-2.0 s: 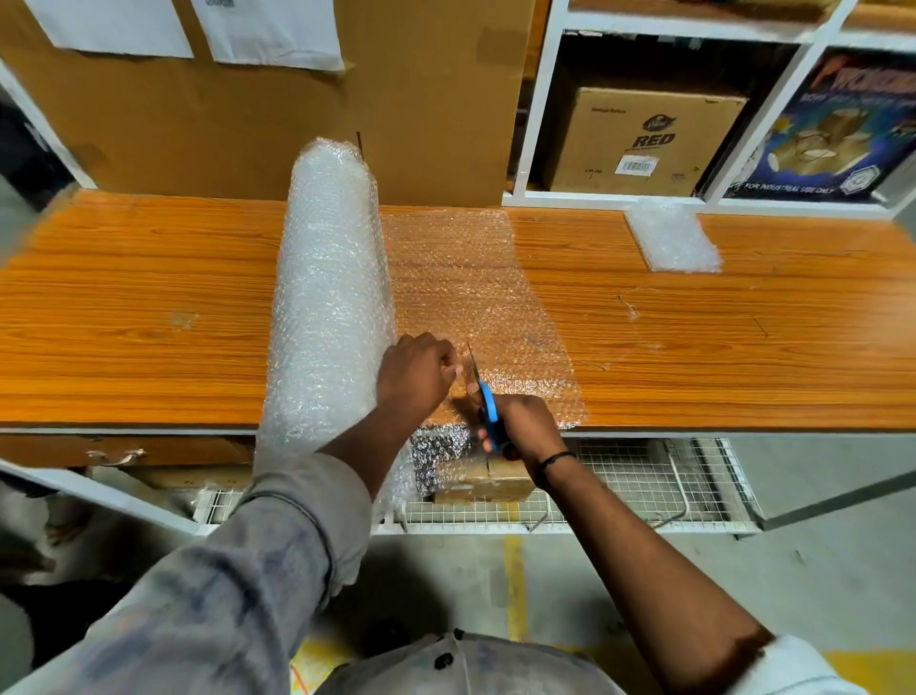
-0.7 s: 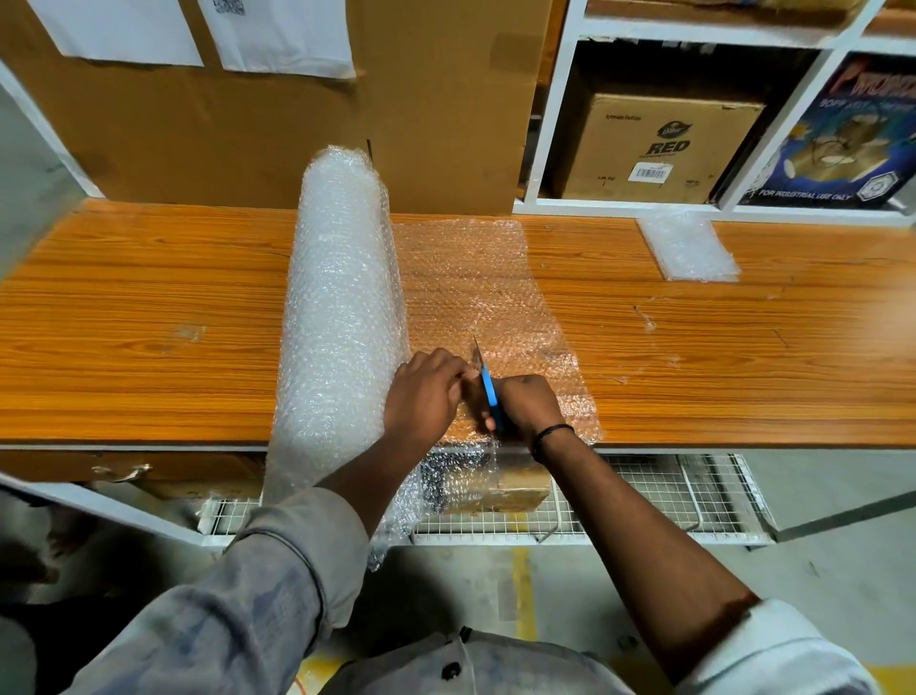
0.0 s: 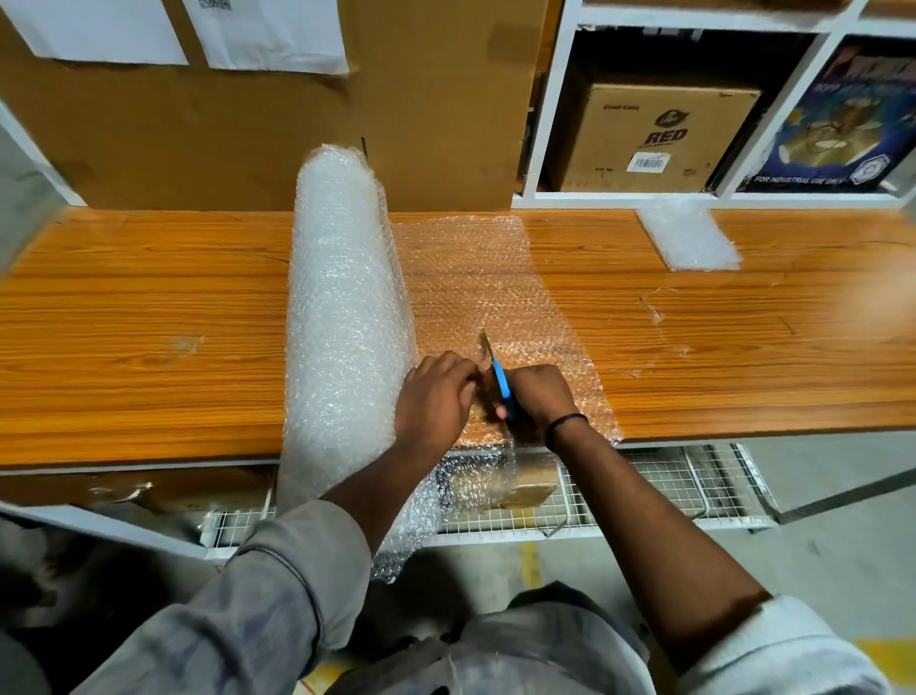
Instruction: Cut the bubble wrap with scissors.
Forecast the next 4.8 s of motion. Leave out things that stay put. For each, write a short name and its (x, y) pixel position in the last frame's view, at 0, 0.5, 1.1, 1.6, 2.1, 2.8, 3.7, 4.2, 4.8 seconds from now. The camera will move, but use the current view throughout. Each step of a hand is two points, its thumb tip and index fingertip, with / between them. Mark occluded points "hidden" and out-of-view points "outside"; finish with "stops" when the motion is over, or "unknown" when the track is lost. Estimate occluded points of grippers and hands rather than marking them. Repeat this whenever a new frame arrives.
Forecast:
blue-handled scissors: (498, 374) (501, 366) (503, 371) (493, 343) (494, 331) (489, 321) (486, 309) (480, 306) (480, 292)
left hand: (468, 386)/(472, 375) (475, 385)/(474, 381) (466, 331)/(465, 327) (463, 327)/(464, 323) (459, 333)/(464, 323) (460, 332)/(461, 323) (455, 292)/(453, 293) stops
right hand: (487, 379)/(494, 396) (502, 373)/(505, 389) (488, 366)/(497, 389) (483, 336)/(488, 362) (479, 325)/(485, 352) (476, 315)/(489, 338) (469, 299)/(472, 330) (470, 303)/(478, 324) (471, 289)/(476, 310)

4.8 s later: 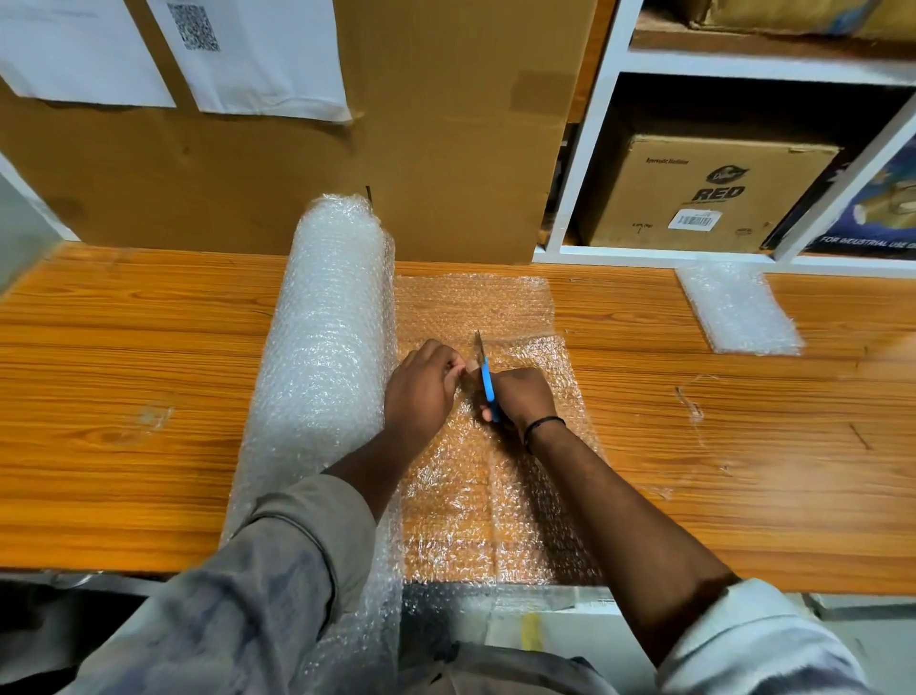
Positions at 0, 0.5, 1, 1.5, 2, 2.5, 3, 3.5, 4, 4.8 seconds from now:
blue-handled scissors: (485, 378) (484, 364) (491, 365) (488, 357) (481, 337) (481, 324) (484, 326) (480, 310) (481, 306) (483, 298)
left hand: (452, 369)/(454, 364) (455, 369)/(453, 364) (459, 351)/(456, 347) (455, 322)/(456, 314) (449, 325)/(453, 317) (448, 324)/(454, 314) (456, 304)/(454, 292) stops
right hand: (475, 374)/(479, 400) (468, 362)/(473, 383) (476, 365)/(484, 383) (473, 346)/(475, 377) (469, 335)/(474, 359) (471, 317)/(474, 342) (474, 323)/(484, 339) (475, 308)/(474, 330) (471, 300)/(475, 322) (473, 297)/(490, 307)

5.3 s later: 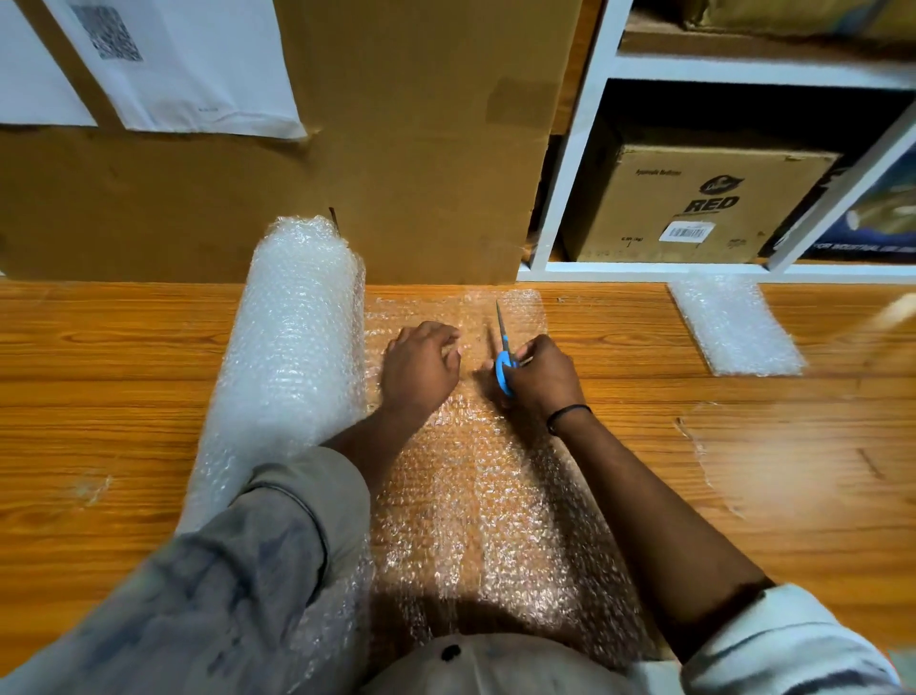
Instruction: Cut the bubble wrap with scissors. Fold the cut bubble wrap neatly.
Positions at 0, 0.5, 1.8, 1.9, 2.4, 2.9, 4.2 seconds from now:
blue-handled scissors: (504, 358) (586, 411) (716, 495) stops
cut strip of bubble wrap: (518, 466) (536, 473) (566, 464) (567, 464) (570, 472) (549, 452) (576, 496)
left hand: (453, 350)/(454, 334) (510, 443)/(511, 422) (613, 636)/(612, 617) (607, 622)/(607, 610) (626, 646)/(598, 544) (536, 502)/(527, 469) (593, 586)/(592, 577)
right hand: (502, 362)/(519, 361) (586, 420)/(601, 420) (651, 601)/(639, 578) (635, 641)/(621, 597) (638, 558)/(650, 575) (589, 468)/(596, 471) (639, 585)/(632, 567)

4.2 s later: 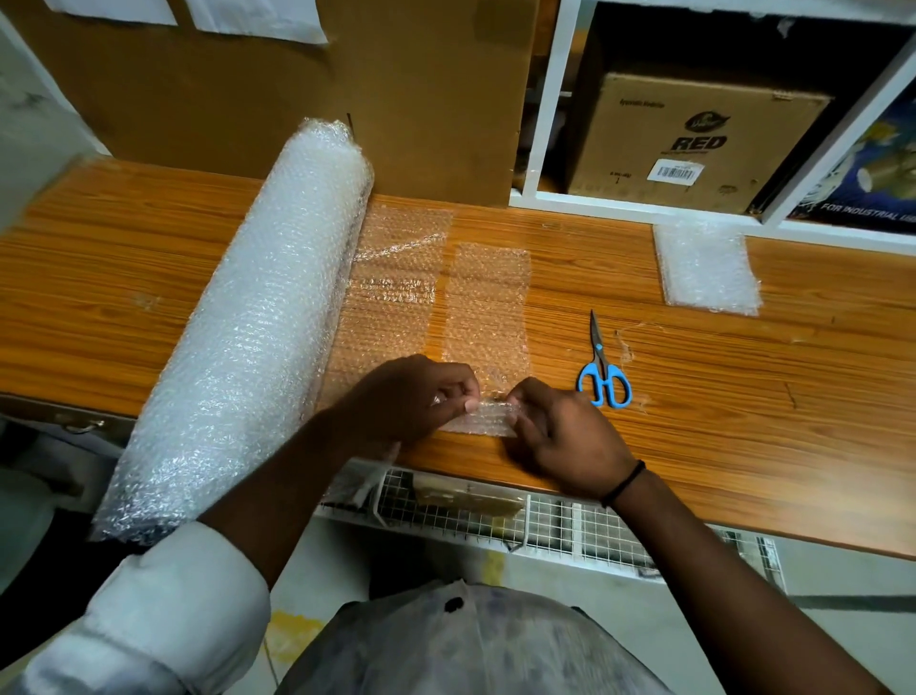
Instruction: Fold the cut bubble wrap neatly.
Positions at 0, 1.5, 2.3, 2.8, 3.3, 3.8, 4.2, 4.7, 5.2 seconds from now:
cut strip of bubble wrap: (485, 351) (486, 335) (487, 337) (494, 316) (487, 300) (492, 304) (492, 310) (495, 311) (529, 300)
left hand: (471, 401)/(473, 398) (471, 397)/(467, 375) (471, 306)/(469, 293) (467, 326)/(466, 285) (475, 324)/(469, 284) (479, 326)/(467, 285) (469, 337)/(462, 298) (462, 327)/(462, 290) (502, 322)/(496, 282)
right hand: (512, 415)/(513, 404) (495, 386)/(499, 349) (508, 322)/(509, 321) (512, 284)/(507, 283) (487, 321)/(491, 282) (486, 324)/(495, 292) (505, 290)/(510, 268) (519, 286)/(520, 278) (573, 286)/(569, 264)

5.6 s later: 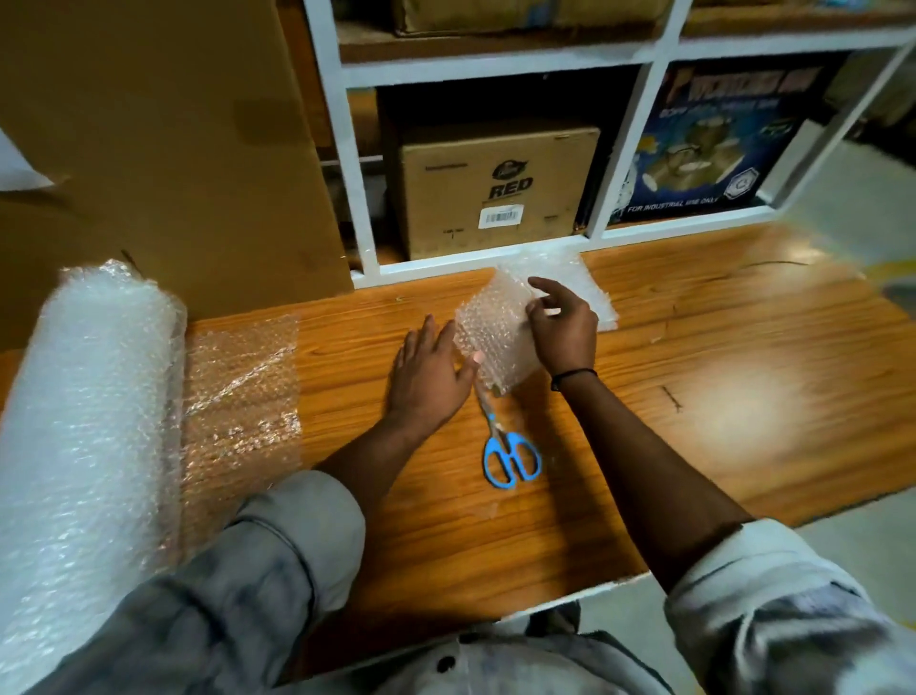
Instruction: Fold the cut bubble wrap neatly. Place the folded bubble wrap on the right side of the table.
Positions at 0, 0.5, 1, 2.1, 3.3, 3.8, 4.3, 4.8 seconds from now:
bubble wrap roll: (83, 459) (83, 459) (83, 459) (83, 459) (83, 459) (83, 459) (171, 483) (138, 488)
cut strip of bubble wrap: (501, 331) (559, 269) (554, 298) (541, 296) (556, 299) stops
left hand: (476, 355)/(452, 319) (554, 276)/(527, 251) (553, 282)/(534, 256) (544, 281)/(505, 263) (266, 488)/(254, 451) (210, 526)/(191, 472) (215, 549)/(179, 474) (150, 568)/(117, 488)
right hand: (536, 306)/(529, 284) (592, 251)/(593, 233) (570, 273)/(565, 252) (553, 278)/(552, 251) (304, 481)/(309, 439) (279, 496)/(255, 470) (377, 468)/(378, 452) (228, 565)/(277, 485)

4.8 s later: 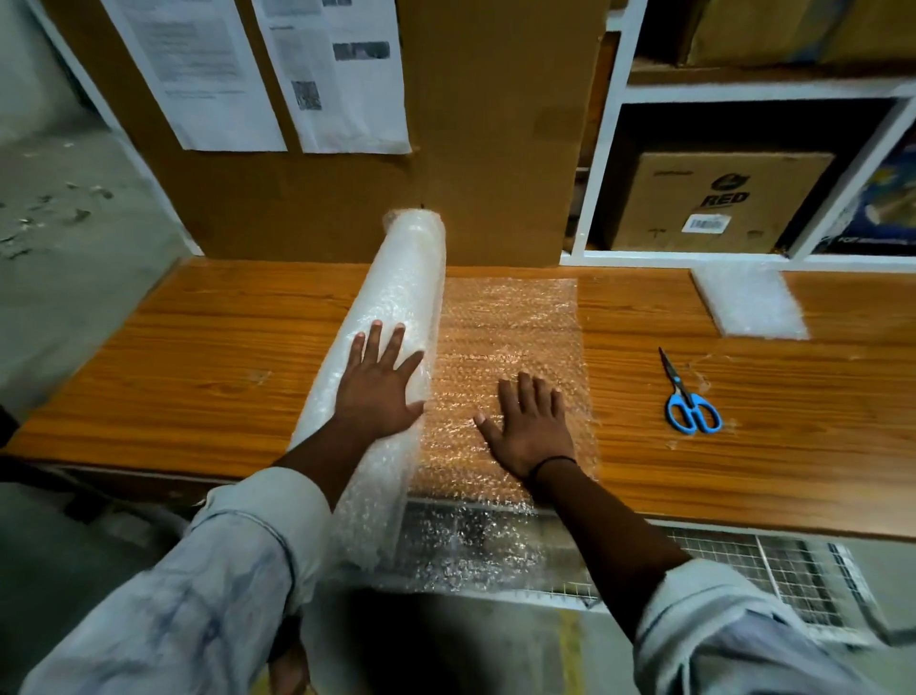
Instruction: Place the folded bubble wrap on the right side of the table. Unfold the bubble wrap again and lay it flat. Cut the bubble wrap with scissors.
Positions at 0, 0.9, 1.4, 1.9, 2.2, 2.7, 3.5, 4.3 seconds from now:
blue-handled scissors: (686, 398) (686, 398) (686, 398) (674, 396) (656, 412) (575, 483) outside (535, 684)
bubble wrap roll: (379, 373) (367, 381) (365, 381) (360, 396) stops
left hand: (431, 399)/(419, 344) (431, 423)/(415, 368) (478, 436)/(458, 381) (518, 474)/(496, 421) (531, 549)/(509, 467) (450, 569)/(469, 541) (466, 588)/(475, 571) (497, 591)/(502, 578)
right hand: (480, 412)/(507, 377) (506, 409)/(526, 370) (571, 411)/(584, 387) (674, 423)/(682, 420) (664, 436)/(674, 428) (574, 524)/(582, 487) outside (519, 690)/(510, 670)

